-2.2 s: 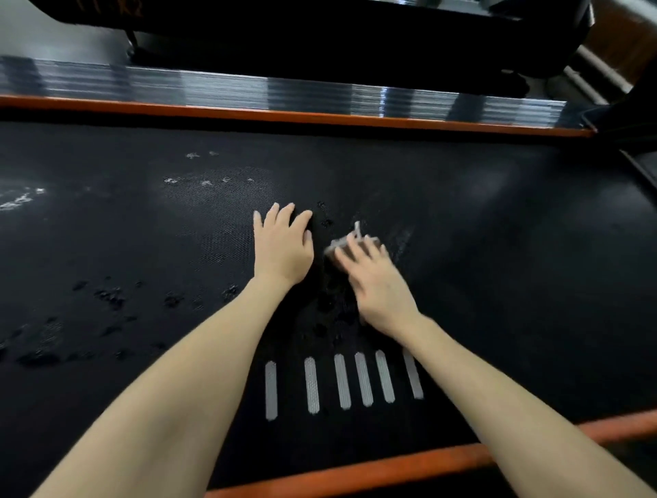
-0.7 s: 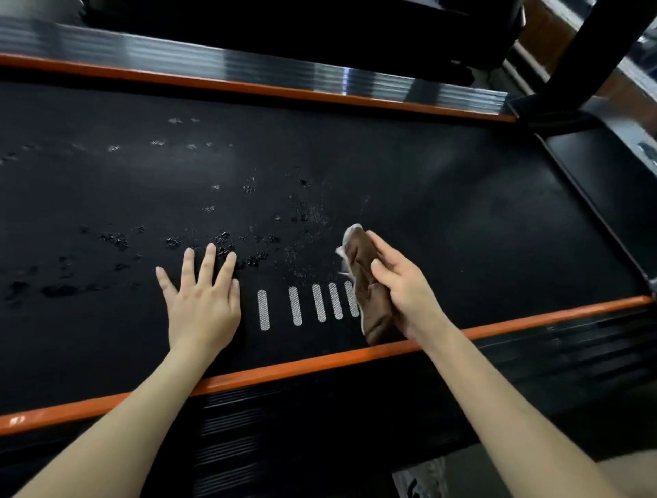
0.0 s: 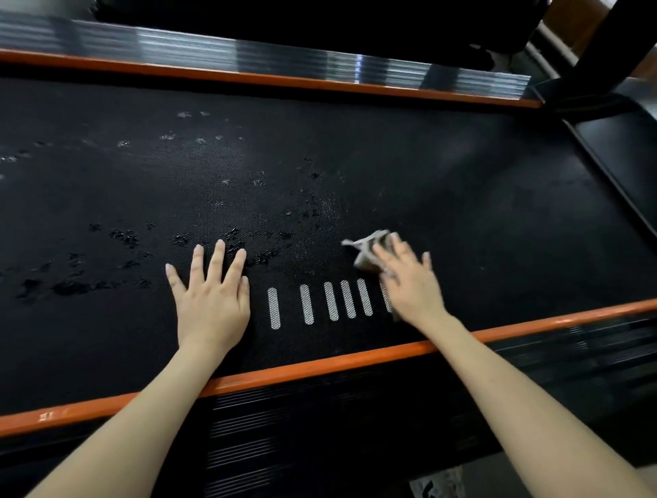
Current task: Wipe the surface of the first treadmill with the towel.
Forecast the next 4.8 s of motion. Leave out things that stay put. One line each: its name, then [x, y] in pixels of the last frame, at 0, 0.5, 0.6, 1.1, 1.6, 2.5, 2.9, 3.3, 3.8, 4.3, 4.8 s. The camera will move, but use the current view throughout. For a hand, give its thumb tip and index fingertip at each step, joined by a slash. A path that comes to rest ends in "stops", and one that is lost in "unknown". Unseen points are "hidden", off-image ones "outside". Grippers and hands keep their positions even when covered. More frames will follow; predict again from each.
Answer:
brown towel with grey trim: [376, 256] [321, 271] [391, 258] [433, 237] [300, 254] [312, 231] [359, 235] [351, 221] [344, 134] [321, 124] [284, 111]
left hand: [245, 278]/[239, 256] [243, 278]/[239, 252] [243, 279]/[238, 252] [247, 222]/[243, 197] [249, 216]/[245, 194] [248, 214]/[245, 193] [249, 216]/[246, 192] [250, 217]/[246, 197] [261, 158]/[254, 137] [253, 155]/[237, 136] [253, 153]/[236, 135]
right hand: [386, 271]/[377, 243] [344, 287]/[322, 264] [409, 277]/[390, 248] [431, 243]/[432, 222] [313, 262]/[294, 254] [321, 241]/[304, 228] [376, 209]/[371, 188] [344, 237]/[339, 214] [342, 131]/[345, 117] [326, 131]/[317, 114] [290, 116]/[280, 96]

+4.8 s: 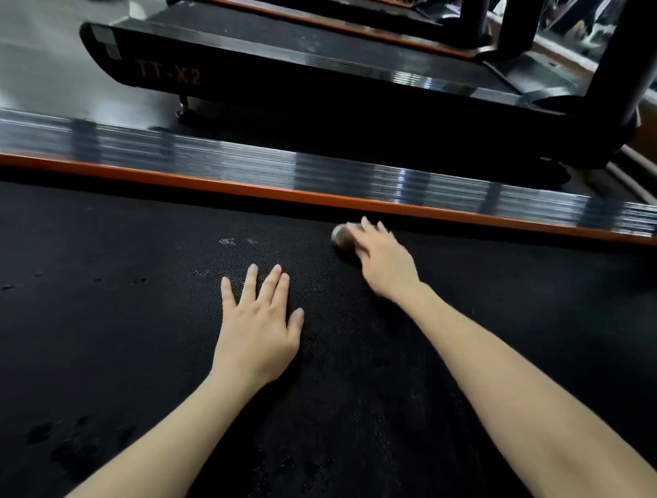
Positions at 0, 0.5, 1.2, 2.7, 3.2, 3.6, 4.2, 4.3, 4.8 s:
brown towel with grey trim: [349, 239] [346, 442] outside [286, 361] [298, 374] outside outside [285, 448] [199, 337]
left hand: [303, 307]/[284, 268] [288, 301]/[283, 270] outside/[173, 430] [82, 452]/[91, 394] [80, 454]/[91, 398] [75, 457]/[89, 398] [149, 359]/[153, 316] [172, 339]/[173, 296] [170, 346]/[154, 292]
right hand: [355, 245]/[346, 220] [351, 479]/[325, 429] outside [293, 375]/[281, 335] [307, 389]/[290, 347] outside outside [305, 472]/[276, 420] [202, 368]/[193, 331]

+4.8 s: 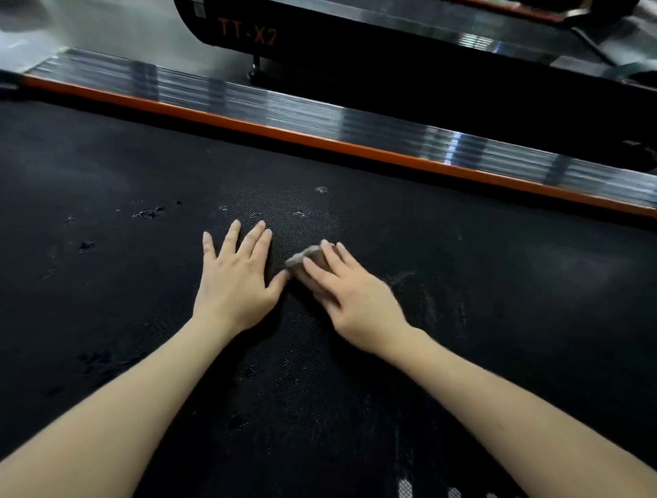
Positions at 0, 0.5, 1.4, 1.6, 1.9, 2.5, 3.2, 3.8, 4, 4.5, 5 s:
brown towel with grey trim: [311, 266] [311, 179] [375, 323] [357, 322] [317, 441] [230, 340] [212, 469] [247, 387] [329, 272] [196, 404] [163, 431]
left hand: [290, 269]/[267, 227] [293, 268]/[269, 227] [276, 265]/[265, 225] [214, 313]/[220, 272] [112, 353]/[113, 312] [88, 359]/[92, 318] [138, 286]/[150, 244] [158, 292]/[166, 249] stops
right hand: [313, 291]/[302, 262] [307, 188]/[310, 163] [392, 337]/[369, 302] [359, 344]/[352, 304] [344, 463]/[302, 426] [214, 387]/[210, 330] outside/[192, 436] [252, 395]/[232, 367] [323, 248]/[323, 228] [213, 430]/[181, 400] [162, 477]/[143, 430]

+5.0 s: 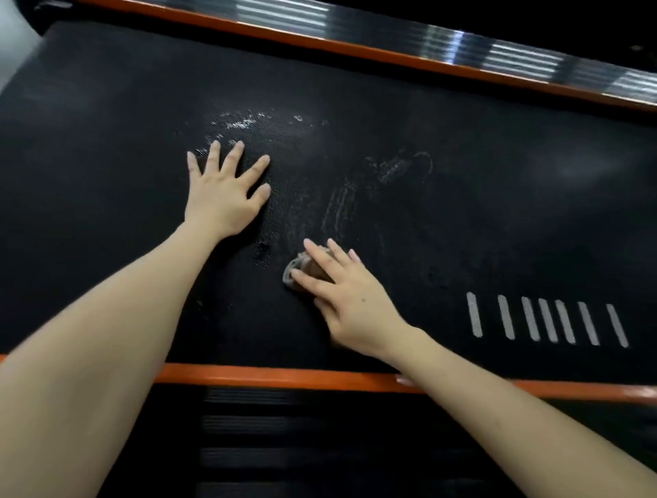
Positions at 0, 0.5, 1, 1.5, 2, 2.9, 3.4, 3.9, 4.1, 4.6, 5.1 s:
brown towel with grey trim: [310, 272] [327, 266] [390, 148] [395, 120] [409, 87] [296, 75] [268, 149] [281, 212] [226, 274] [294, 264] [399, 255]
left hand: [268, 185]/[265, 154] [272, 178]/[266, 151] [275, 174]/[271, 147] [275, 172]/[272, 145] [239, 133]/[222, 108] [238, 132]/[222, 104] [238, 135]/[223, 107] [200, 171]/[205, 143] [195, 218]/[197, 186] stops
right hand: [319, 296]/[293, 274] [346, 295]/[321, 257] [389, 159]/[383, 132] [370, 141]/[377, 118] [409, 98]/[403, 81] [285, 96]/[261, 63] [262, 165]/[255, 132] [291, 213]/[283, 177] [236, 288]/[216, 245] [309, 290]/[300, 238] [367, 266]/[412, 225]

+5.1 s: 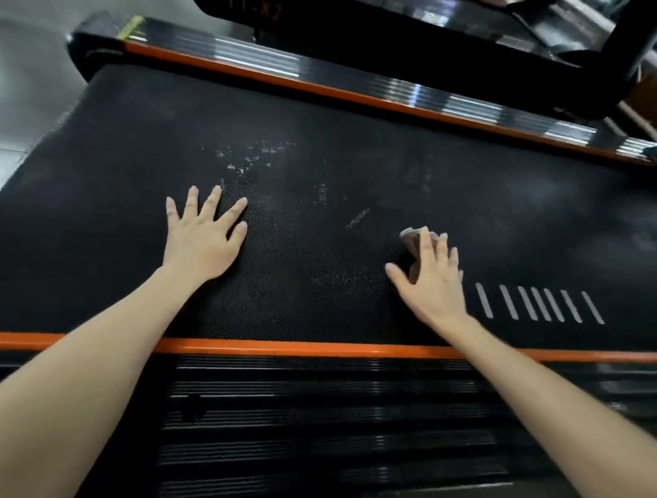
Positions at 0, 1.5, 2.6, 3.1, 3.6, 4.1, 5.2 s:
brown towel with grey trim: [419, 252] [340, 170] [268, 237] [274, 254] [298, 263] [311, 266] [264, 267]
left hand: [245, 223]/[243, 196] [180, 149]/[181, 130] [189, 167]/[190, 150] [209, 219]/[222, 203] [210, 218]/[223, 199] [297, 275]/[310, 238] [207, 209]/[217, 189]
right hand: [392, 263]/[426, 228] [342, 181]/[330, 169] [279, 270]/[257, 257] [280, 275]/[262, 248] [337, 238]/[344, 222] [317, 257]/[320, 251] [258, 297]/[241, 278]

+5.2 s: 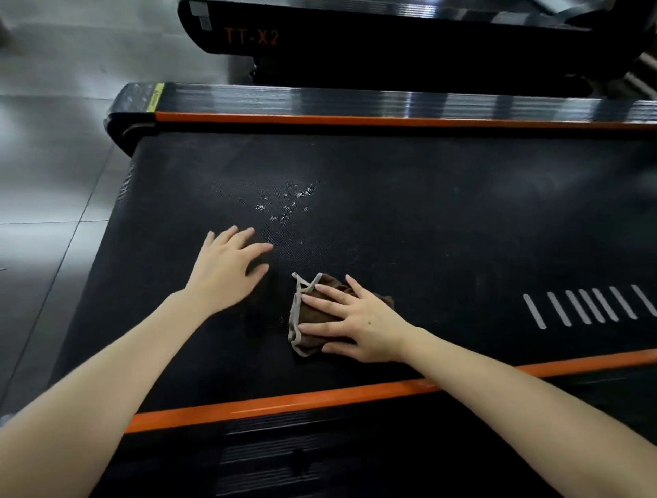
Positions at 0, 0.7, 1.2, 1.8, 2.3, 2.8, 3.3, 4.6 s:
brown towel with grey trim: [324, 313] [320, 233] [317, 177] [316, 163] [339, 148] [293, 141] [308, 263] [261, 257]
left hand: [263, 266]/[268, 245] [229, 223]/[225, 199] [229, 221]/[225, 198] [236, 193]/[230, 172] [235, 191]/[229, 169] [233, 188]/[228, 168] [233, 191]/[229, 170] [190, 291]/[192, 262]
right hand: [325, 343]/[304, 325] [313, 251]/[300, 235] [300, 187]/[297, 171] [298, 168]/[298, 155] [329, 151]/[329, 141] [289, 143]/[286, 132] [315, 280]/[297, 275] [254, 258]/[242, 246]

